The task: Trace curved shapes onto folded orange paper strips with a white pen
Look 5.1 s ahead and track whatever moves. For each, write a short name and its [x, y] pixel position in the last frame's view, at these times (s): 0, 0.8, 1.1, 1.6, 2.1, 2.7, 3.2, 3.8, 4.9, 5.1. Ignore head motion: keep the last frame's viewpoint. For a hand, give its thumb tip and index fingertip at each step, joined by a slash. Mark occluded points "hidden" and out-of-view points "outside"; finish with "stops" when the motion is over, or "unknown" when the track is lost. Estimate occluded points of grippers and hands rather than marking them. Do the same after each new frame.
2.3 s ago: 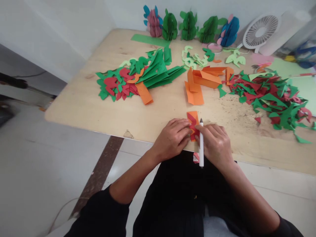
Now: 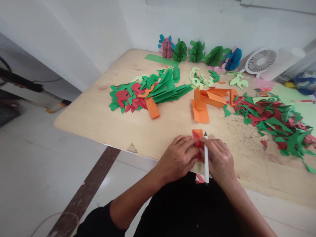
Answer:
left hand: [198, 158]/[200, 152] [198, 158]/[200, 152] [199, 158]/[201, 151] [198, 158]/[200, 148] [198, 158]/[199, 147] [197, 158]/[198, 146] [192, 152]/[192, 147] [197, 154]/[196, 148] [197, 155]/[197, 146] [197, 155]/[197, 144]

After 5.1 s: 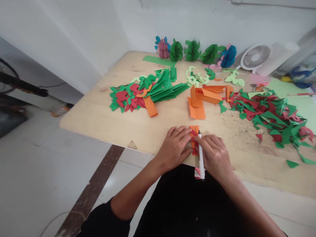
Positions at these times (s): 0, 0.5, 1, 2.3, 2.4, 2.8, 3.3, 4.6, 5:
white pen: [201, 155] [201, 156] [217, 150] [210, 129] [211, 129] [211, 131] [212, 133] [220, 145] [221, 147]
right hand: [199, 146]/[192, 139] [199, 145]/[192, 138] [202, 139]/[196, 133] [193, 125]/[193, 128] [193, 126]/[192, 128] [193, 127]/[193, 129] [195, 129]/[194, 130] [202, 138]/[202, 140] [203, 140]/[201, 141]

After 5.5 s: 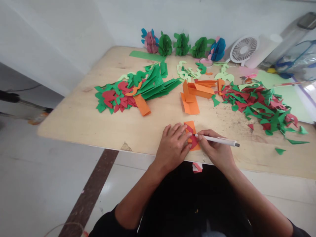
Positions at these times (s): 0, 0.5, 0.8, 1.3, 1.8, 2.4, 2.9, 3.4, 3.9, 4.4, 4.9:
white pen: [216, 140] [217, 139] [216, 139] [217, 140] [217, 137] [299, 176] [279, 140] [256, 112] [257, 139] [221, 136] [218, 135]
small green paper scrap: [279, 151] [279, 151] [279, 151] [279, 151] [279, 151] [277, 168] hidden hidden hidden [259, 138] [259, 138]
right hand: [198, 136]/[197, 137] [199, 135]/[198, 136] [198, 135]/[197, 137] [198, 135]/[197, 137] [198, 134]/[197, 136] [287, 160]/[294, 148] [271, 131]/[274, 122] [248, 108]/[252, 98] [233, 131]/[226, 129] [202, 133]/[203, 135] [201, 133]/[200, 137]

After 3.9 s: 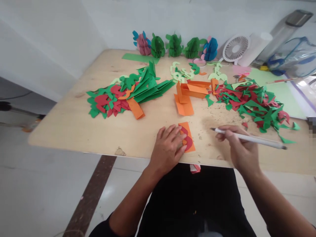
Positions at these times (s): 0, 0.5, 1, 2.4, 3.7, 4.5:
white pen: [248, 138] [215, 136] [212, 136] [215, 140] [220, 151] [218, 156]
right hand: [225, 131]/[219, 129] [196, 134]/[197, 136] [194, 134]/[195, 138] [196, 138]/[196, 140] [201, 143]/[198, 141] [197, 150]/[193, 148]

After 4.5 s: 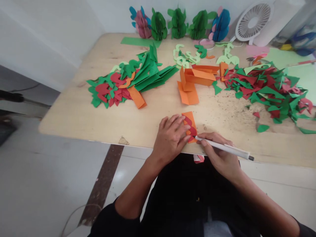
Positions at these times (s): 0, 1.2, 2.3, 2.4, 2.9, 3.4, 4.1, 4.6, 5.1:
white pen: [224, 147] [219, 148] [225, 143] [225, 143] [226, 142] [225, 141] [224, 139] [223, 138] [220, 135]
right hand: [201, 141]/[197, 139] [198, 143]/[196, 145] [203, 139]/[202, 140] [204, 138]/[203, 140] [204, 137]/[203, 138] [205, 136]/[203, 136] [204, 133]/[202, 134] [204, 133]/[202, 134] [201, 130]/[200, 131]

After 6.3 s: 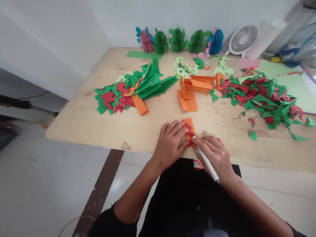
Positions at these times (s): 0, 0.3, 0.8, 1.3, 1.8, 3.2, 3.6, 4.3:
white pen: [205, 159] [206, 159] [211, 146] [210, 139] [210, 138] [216, 143] [217, 144] [212, 150]
right hand: [196, 148]/[191, 140] [195, 148]/[190, 141] [195, 141]/[190, 136] [192, 136]/[189, 135] [193, 135]/[191, 135] [197, 138]/[196, 139] [198, 139]/[196, 140] [196, 142]/[192, 138]

